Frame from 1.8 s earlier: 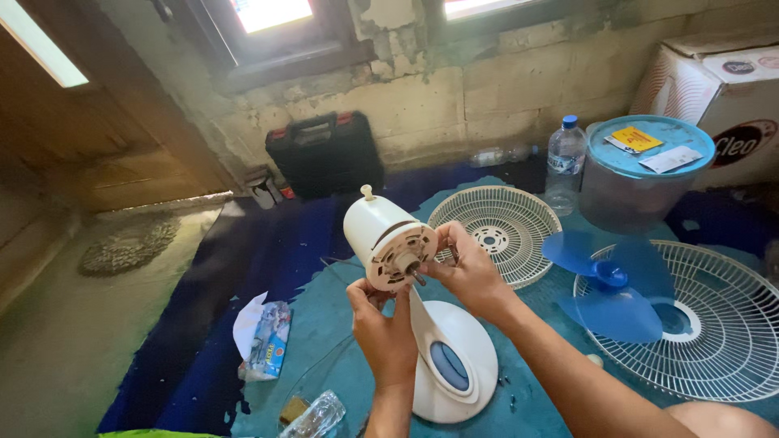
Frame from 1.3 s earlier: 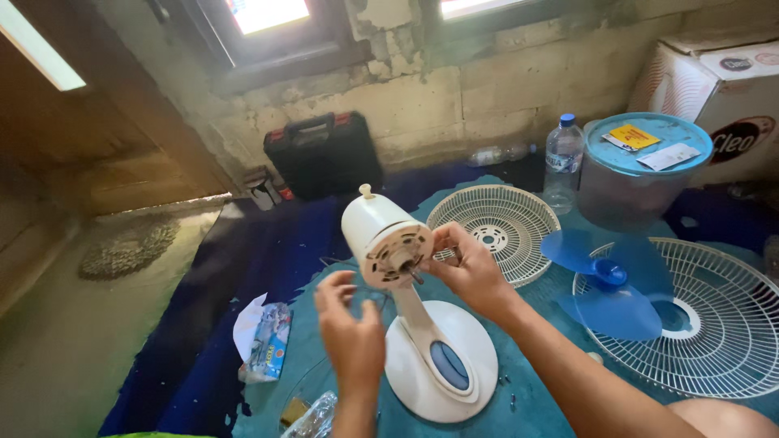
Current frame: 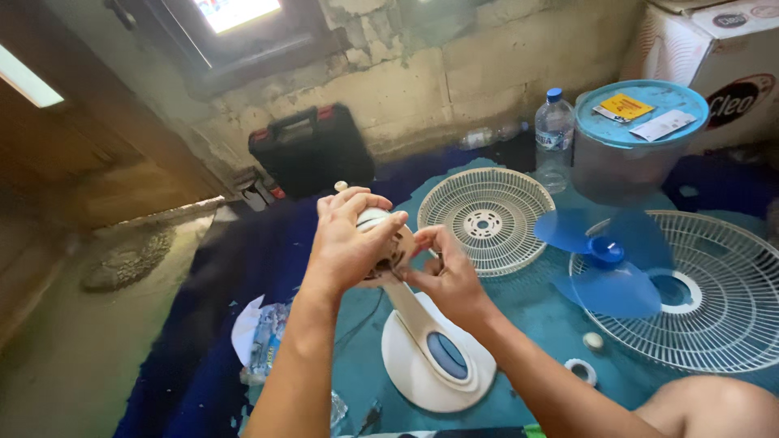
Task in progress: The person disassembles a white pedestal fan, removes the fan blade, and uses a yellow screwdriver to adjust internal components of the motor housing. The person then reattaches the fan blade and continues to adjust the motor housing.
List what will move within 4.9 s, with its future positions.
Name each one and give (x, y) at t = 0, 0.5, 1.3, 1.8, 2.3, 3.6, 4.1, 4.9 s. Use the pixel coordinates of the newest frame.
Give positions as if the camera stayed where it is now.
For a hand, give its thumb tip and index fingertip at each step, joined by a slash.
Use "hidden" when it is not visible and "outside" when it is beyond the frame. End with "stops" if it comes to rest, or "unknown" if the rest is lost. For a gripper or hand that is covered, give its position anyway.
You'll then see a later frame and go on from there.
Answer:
white pedestal fan body: (402, 297) (403, 298) (406, 284) (408, 283) (406, 279) (407, 282) (409, 283) (399, 282)
yellow screwdriver handle: hidden (455, 412) (465, 385) (354, 379) stops
metal screwdriver shaft: hidden (445, 357) (437, 311) (427, 288) (419, 285) (419, 266) (425, 251) (387, 302)
left hand: (402, 222)/(387, 209) (404, 240)/(392, 225) (411, 234)/(400, 216) (410, 245)/(408, 234) (412, 241)/(408, 233) (414, 240)/(406, 235) (414, 240)/(409, 232) (415, 230)/(404, 220)
right hand: (402, 274)/(413, 248) (456, 365)/(446, 369) (454, 338)/(442, 334) (435, 299)/(419, 302) (424, 302)/(411, 301) (429, 277)/(428, 293) (458, 260)/(430, 251) (399, 319)/(390, 321)

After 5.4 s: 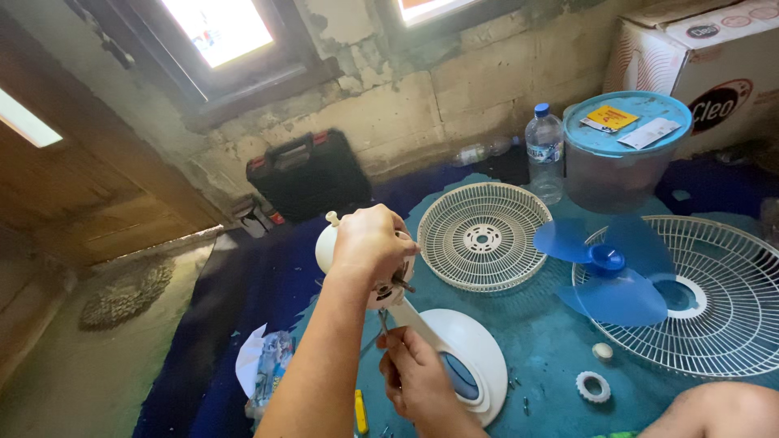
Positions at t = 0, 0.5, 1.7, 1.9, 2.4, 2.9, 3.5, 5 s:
white pedestal fan body: (400, 310) (402, 312) (396, 312) (396, 315) (391, 299) (405, 286) (408, 287) (412, 307)
metal screwdriver shaft: (385, 327) (384, 328) (439, 296) (431, 285) (436, 257) (455, 241) (433, 304) (419, 315)
left hand: (416, 250)/(403, 238) (415, 249)/(404, 239) (382, 319)/(372, 298) (384, 319)/(377, 302) (408, 315)/(397, 295) (412, 293)/(410, 290) (419, 295)/(417, 294) (420, 278)/(390, 225)
right hand: (390, 339)/(380, 348) (389, 337)/(377, 349) (422, 301)/(427, 294) (412, 291)/(422, 260) (417, 260)/(417, 255) (436, 245)/(435, 247) (442, 317)/(429, 314) (415, 323)/(408, 330)

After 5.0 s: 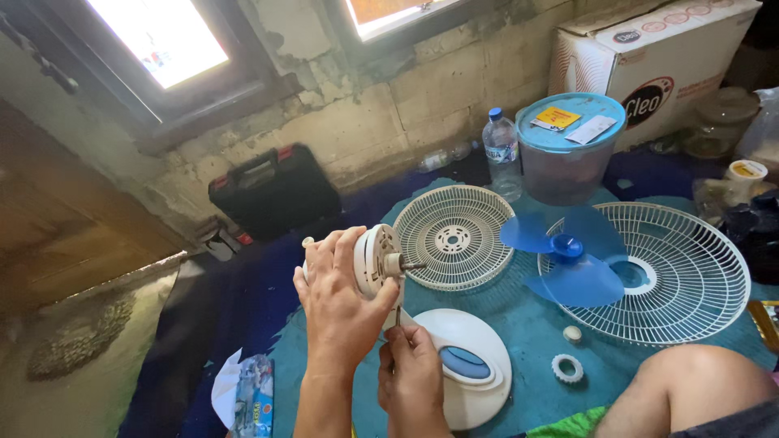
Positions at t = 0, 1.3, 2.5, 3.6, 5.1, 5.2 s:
white pedestal fan body: (389, 311) (389, 315) (388, 312) (400, 302) (407, 305) (411, 306)
metal screwdriver shaft: (398, 320) (401, 311) (422, 307) (411, 317) (430, 307) (432, 306)
left hand: (396, 282)/(362, 234) (394, 271)/(361, 228) (388, 318)/(360, 307) (401, 315)/(393, 305) (417, 291)/(411, 201) (417, 281)/(408, 204)
right hand: (395, 328)/(388, 336) (402, 313)/(397, 330) (425, 315)/(411, 317) (417, 326)/(405, 307) (432, 317)/(428, 288) (430, 317)/(427, 289)

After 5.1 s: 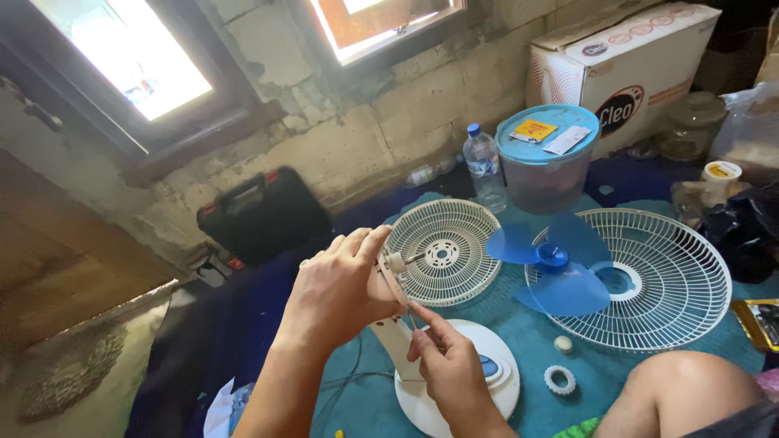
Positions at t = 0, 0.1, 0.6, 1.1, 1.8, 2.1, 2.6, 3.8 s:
white pedestal fan body: (387, 326) (390, 327) (397, 329) (398, 333) (396, 345) (396, 348) (396, 339) (406, 336)
metal screwdriver shaft: (414, 325) (415, 324) (419, 322) (420, 318) (416, 311) (415, 307) (412, 302) (439, 360)
left hand: (396, 311)/(385, 223) (395, 301)/(383, 226) (396, 294)/(388, 232) (395, 312)/(385, 236) (393, 308)/(375, 236) (395, 311)/(375, 235) (391, 311)/(376, 238) (408, 322)/(375, 240)
right hand: (416, 334)/(411, 305) (414, 335)/(410, 306) (418, 328)/(417, 311) (423, 322)/(423, 323) (429, 327)/(421, 309) (430, 312)/(427, 306) (430, 312)/(429, 306) (420, 306)/(406, 319)

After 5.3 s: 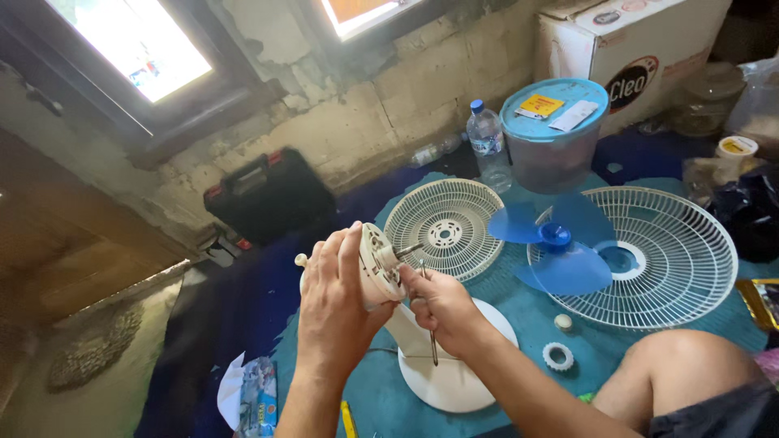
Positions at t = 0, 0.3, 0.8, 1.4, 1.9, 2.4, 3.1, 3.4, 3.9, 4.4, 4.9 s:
white pedestal fan body: (399, 319) (399, 318) (400, 311) (407, 312) (413, 309) (413, 311) stops
metal screwdriver shaft: (431, 321) (431, 318) (428, 313) (440, 305) (432, 285) (434, 271) (419, 307) (421, 304) (419, 307) (421, 298) (421, 298)
left hand: (395, 297)/(354, 225) (392, 295)/(355, 227) (396, 285)/(355, 221) (394, 295)/(361, 223) (400, 297)/(369, 214) (404, 296)/(371, 216) (407, 294)/(367, 213) (407, 295)/(365, 215) (404, 287)/(367, 218) stops
right hand: (408, 266)/(407, 283) (410, 274)/(407, 286) (412, 269)/(406, 281) (412, 253)/(402, 259) (405, 240)/(398, 244) (403, 238)/(403, 247) (433, 325)/(422, 316) (425, 309)/(421, 317) (423, 311)/(418, 320) (424, 306)/(422, 288) (426, 306)/(415, 288)

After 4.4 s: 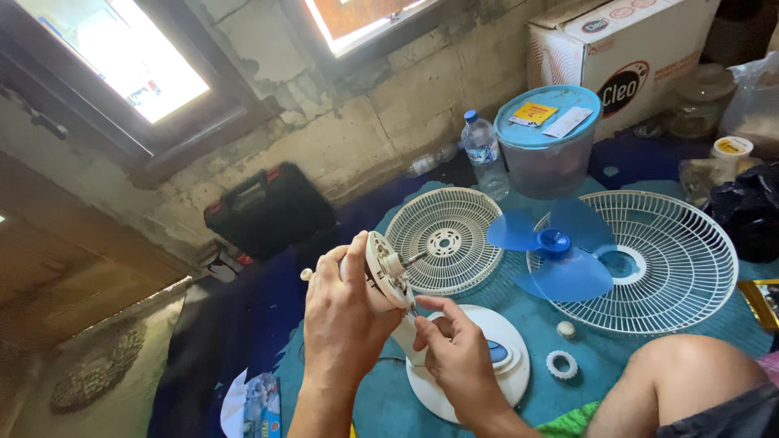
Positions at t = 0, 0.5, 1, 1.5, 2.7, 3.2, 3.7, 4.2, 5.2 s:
white pedestal fan body: (402, 328) (401, 328) (400, 330) (398, 327) (399, 326) (399, 326) (387, 335) (379, 337) (394, 326)
metal screwdriver shaft: (415, 311) (416, 312) (423, 325) (412, 308) (413, 291) (406, 286) (390, 305) (393, 283) (439, 286)
left hand: (400, 298)/(360, 234) (401, 298)/(358, 233) (393, 298)/(359, 234) (394, 290)/(365, 221) (394, 281)/(361, 226) (387, 288)/(350, 229) (375, 317)/(328, 245) (365, 322)/(326, 248) (389, 340)/(298, 317)
right hand: (419, 320)/(417, 301) (420, 320)/(410, 302) (420, 312)/(412, 304) (415, 313)/(410, 302) (416, 292)/(409, 294) (413, 299)/(417, 295) (396, 314)/(400, 311) (403, 282)/(395, 283) (397, 249)/(398, 265)

